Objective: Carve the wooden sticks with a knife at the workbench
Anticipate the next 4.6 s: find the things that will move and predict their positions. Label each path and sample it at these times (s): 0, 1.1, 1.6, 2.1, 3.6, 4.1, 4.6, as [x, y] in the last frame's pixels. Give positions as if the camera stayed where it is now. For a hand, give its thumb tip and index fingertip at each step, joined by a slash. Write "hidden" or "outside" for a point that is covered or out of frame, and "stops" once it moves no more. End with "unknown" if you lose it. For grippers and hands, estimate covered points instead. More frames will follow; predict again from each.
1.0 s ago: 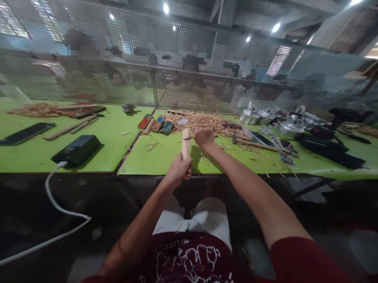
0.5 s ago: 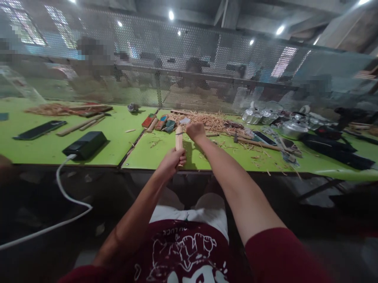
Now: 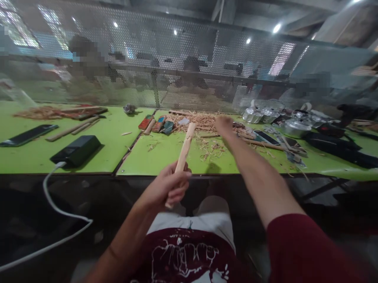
pale flat wooden stick: [181, 163] [184, 154] [176, 150] [181, 162] [178, 166] [184, 166] [180, 167]
small carving knife: hidden hidden hidden [199, 135] [208, 127] [191, 146] [215, 125]
left hand: [194, 165]/[184, 163] [196, 156]/[185, 157] [192, 157]/[180, 159] [194, 163]/[183, 164] [190, 168]/[180, 170] [197, 169]/[185, 171] [199, 173]/[185, 173]

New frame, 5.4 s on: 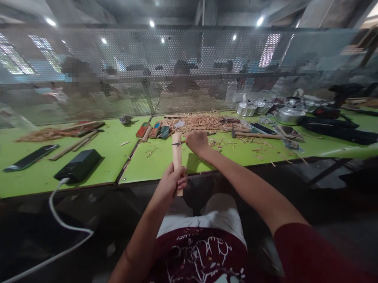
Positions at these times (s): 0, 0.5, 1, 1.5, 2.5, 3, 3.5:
pale flat wooden stick: [178, 164] [167, 161] [168, 189] [181, 171] [185, 165] [179, 165] [177, 174]
small carving knife: [184, 142] [173, 141] [184, 140] [197, 139] [188, 152] [182, 146] [199, 127]
left hand: [191, 167]/[179, 167] [179, 162]/[169, 163] [177, 183]/[167, 184] [194, 175]/[183, 176] [199, 168]/[188, 168] [192, 165]/[181, 166] [187, 179]/[179, 182]
right hand: [189, 136]/[188, 139] [178, 133]/[177, 134] [210, 115]/[213, 117] [198, 141]/[199, 145] [194, 148]/[194, 150] [187, 141]/[186, 143] [202, 128]/[203, 131]

